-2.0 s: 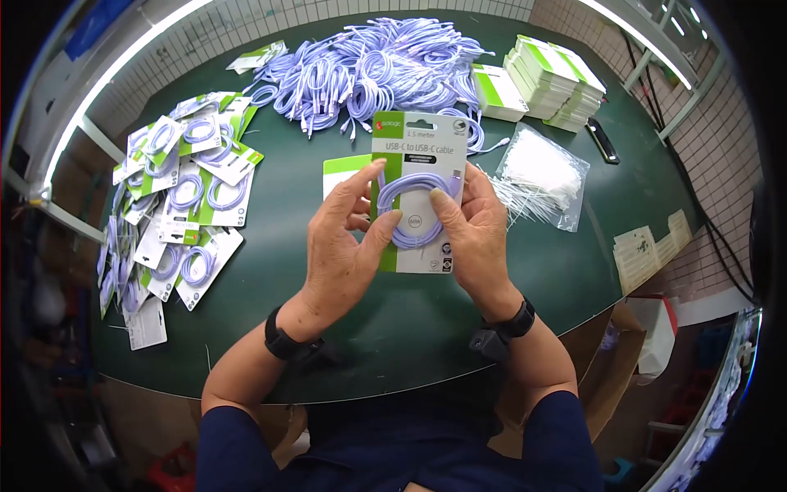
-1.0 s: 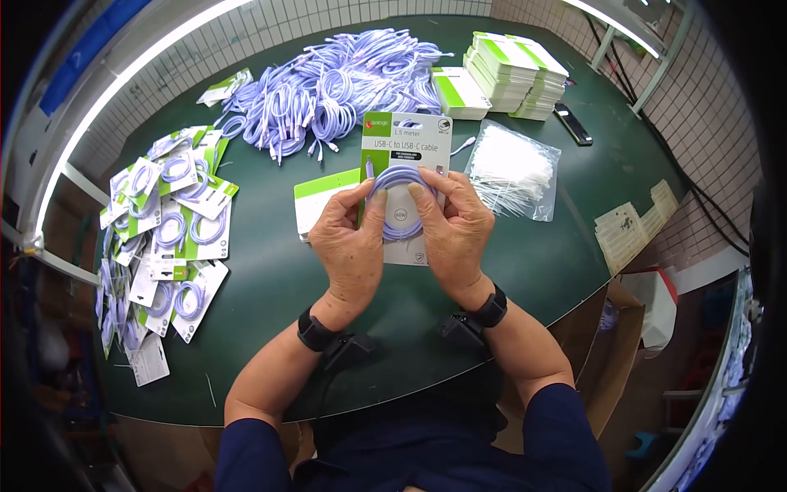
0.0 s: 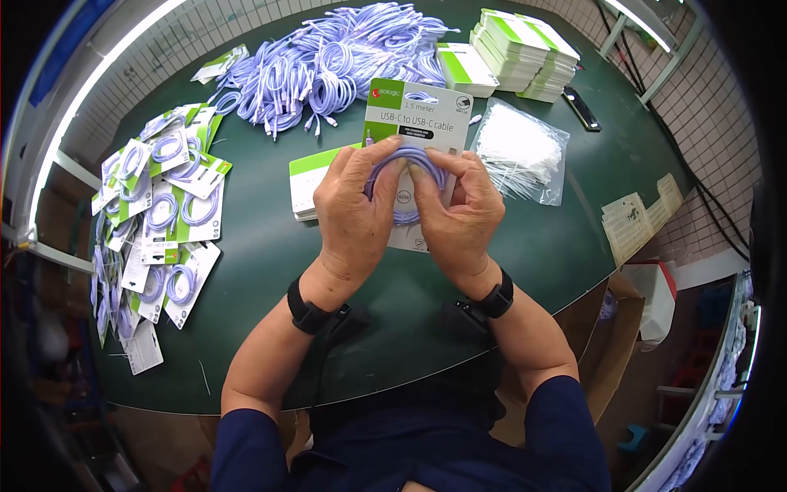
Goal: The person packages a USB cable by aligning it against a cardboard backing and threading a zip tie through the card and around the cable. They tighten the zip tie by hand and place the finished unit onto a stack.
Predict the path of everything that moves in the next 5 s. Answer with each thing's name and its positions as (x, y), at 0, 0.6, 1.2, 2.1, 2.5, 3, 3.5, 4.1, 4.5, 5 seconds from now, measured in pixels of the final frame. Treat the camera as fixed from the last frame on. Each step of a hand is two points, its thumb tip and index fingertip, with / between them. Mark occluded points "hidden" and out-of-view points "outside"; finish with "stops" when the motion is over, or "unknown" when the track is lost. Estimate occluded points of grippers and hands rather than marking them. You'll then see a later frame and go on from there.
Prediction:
green and white card with purple cable attached: (412, 166) (418, 163) (419, 172) (396, 167) (397, 178) (403, 169) (400, 173) (378, 205) (395, 179) (391, 167)
left hand: (397, 164)/(398, 141) (398, 166)/(403, 146) (401, 169)/(400, 156) (358, 168)/(366, 152) (368, 175)/(380, 169) (375, 190)/(382, 165) (374, 234)/(402, 211) (372, 266)/(394, 253) (358, 232)/(375, 197) (358, 173)/(365, 159)
right hand: (418, 169)/(427, 154) (425, 162)/(435, 151) (417, 167)/(428, 155) (417, 168)/(396, 160) (403, 183)/(397, 170) (426, 157)/(407, 148) (422, 165)/(409, 152) (394, 198)/(379, 185) (409, 173)/(399, 163) (407, 176)/(398, 160)

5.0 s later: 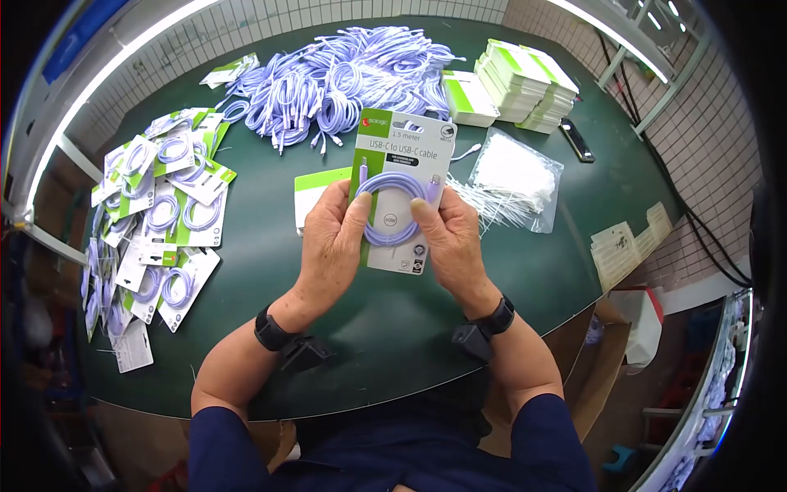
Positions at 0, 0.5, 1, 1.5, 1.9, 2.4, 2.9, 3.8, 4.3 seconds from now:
green and white card with purple cable attached: (398, 192) (398, 195) (403, 196) (399, 208) (398, 213) (396, 215) (399, 215) (397, 219) (392, 219)
left hand: (368, 195)/(374, 182) (374, 206)/(372, 196) (380, 207)/(373, 197) (382, 219)/(372, 208) (385, 226)/(373, 218) (388, 226)/(374, 220) (388, 228)/(377, 223) (390, 230)/(376, 224) (394, 237)/(377, 223)
right hand: (414, 202)/(405, 186) (399, 206)/(410, 184) (405, 204)/(423, 180) (409, 211)/(400, 188) (406, 213)/(397, 195) (403, 215)/(395, 202) (406, 217)/(403, 211) (403, 223)/(399, 214) (401, 223)/(401, 216)

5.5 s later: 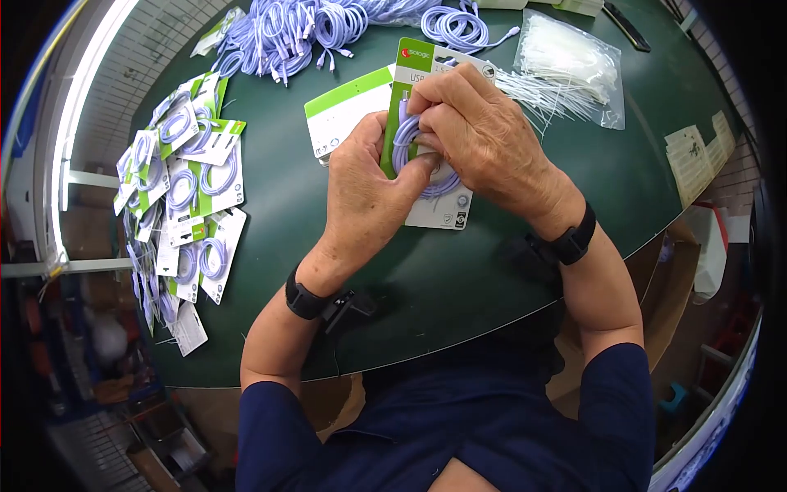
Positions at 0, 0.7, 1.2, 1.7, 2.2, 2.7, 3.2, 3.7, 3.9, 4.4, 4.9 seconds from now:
green and white card with purple cable attached: (430, 135) (423, 134) (423, 117) (426, 131) (423, 126) (394, 92) (408, 100) (403, 101) (398, 97) (406, 111) (400, 109)
left hand: (433, 157)/(416, 127) (428, 158)/(411, 125) (416, 143)/(400, 114) (423, 149)/(411, 121) (413, 136)/(405, 116) (368, 115)/(359, 91) (368, 104)/(391, 88) (369, 95)/(389, 78) (365, 91)/(386, 73) (375, 100)/(394, 82) (367, 96)/(386, 79)
right hand: (428, 134)/(435, 124) (428, 128)/(433, 125) (437, 100)/(439, 57) (437, 124)/(413, 100) (444, 121)/(421, 99) (446, 92)/(411, 68) (436, 102)/(418, 91) (420, 110)/(421, 70) (421, 102)/(439, 39) (416, 117)/(411, 95) (406, 108)/(409, 76)

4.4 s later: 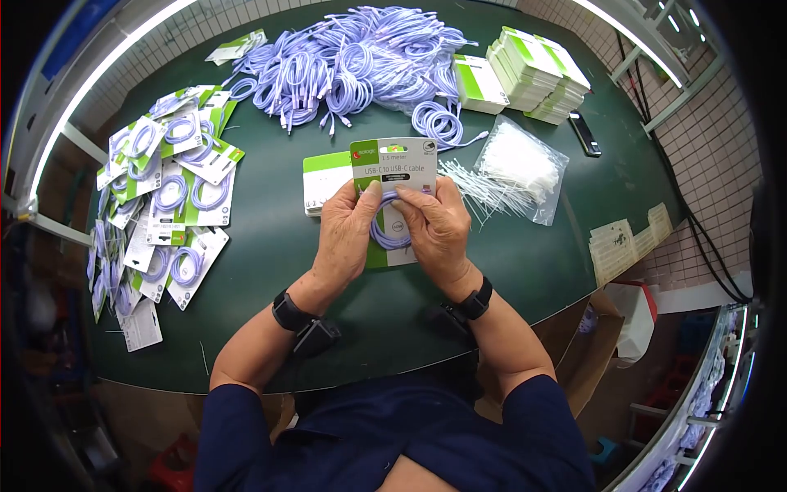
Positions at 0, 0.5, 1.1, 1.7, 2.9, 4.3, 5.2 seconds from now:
green and white card with purple cable attached: (393, 199) (390, 197) (398, 195) (394, 191) (386, 199) (390, 196) (411, 184)
left hand: (376, 186)/(389, 175) (371, 181)/(385, 170) (383, 185)/(393, 174) (382, 203)/(392, 169) (369, 206)/(383, 192) (379, 206)/(393, 187) (383, 205)/(366, 161)
right hand: (399, 204)/(401, 190) (394, 197)/(403, 176) (406, 198)/(411, 183) (403, 217)/(407, 168) (394, 216)/(401, 172) (403, 211)/(408, 174) (411, 199)/(420, 178)

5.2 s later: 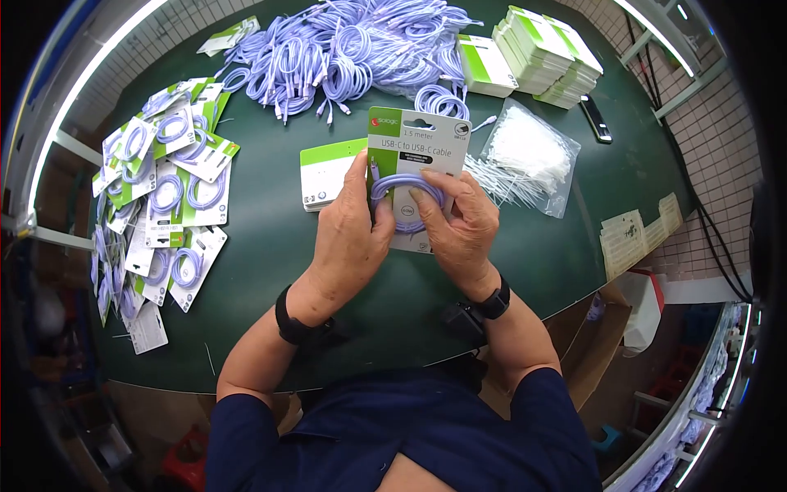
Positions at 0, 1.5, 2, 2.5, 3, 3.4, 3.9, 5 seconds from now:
green and white card with purple cable attached: (414, 180) (415, 157) (405, 156) (379, 150) (383, 143) (391, 152) (405, 178) (364, 239)
left hand: (385, 203)/(364, 155) (405, 146)/(413, 141) (404, 144)/(409, 135) (372, 143)/(376, 130) (373, 127)/(374, 118) (392, 144)/(393, 130) (392, 211)/(375, 171) (358, 313)/(361, 292)
right hand: (415, 197)/(424, 174) (470, 185)/(479, 185) (465, 188)/(474, 185) (438, 183)/(431, 161) (460, 168)/(441, 172) (449, 169)/(438, 180) (449, 174)/(418, 175) (373, 251)/(382, 262)

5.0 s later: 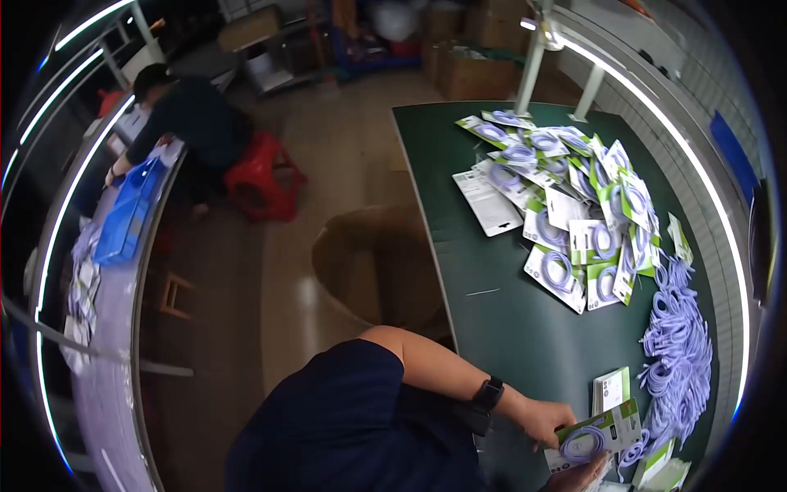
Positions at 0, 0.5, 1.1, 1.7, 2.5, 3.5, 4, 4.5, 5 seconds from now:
green and white card with purple cable attached: (594, 438) (590, 412) (624, 291) (596, 233) stops
coiled purple USB cable: (633, 450) (633, 450) (633, 450) (633, 450) (636, 447) (653, 451) (612, 437) (617, 434) (609, 436)
left hand: (558, 448)/(565, 444) (554, 418)/(573, 407) (609, 312)/(616, 300) (609, 298)/(610, 287) (622, 467)/(629, 464) (652, 464)/(661, 461) (607, 452)/(623, 462) (624, 446)/(635, 433) (637, 429)/(631, 437)
right hand: (601, 452)/(588, 455) (597, 440)/(587, 437) (590, 440)/(582, 440) (584, 437)/(580, 438) (579, 439)/(577, 441) (617, 472)/(623, 457) (616, 472)/(620, 449) (594, 455)/(589, 445) (621, 461)/(615, 444)

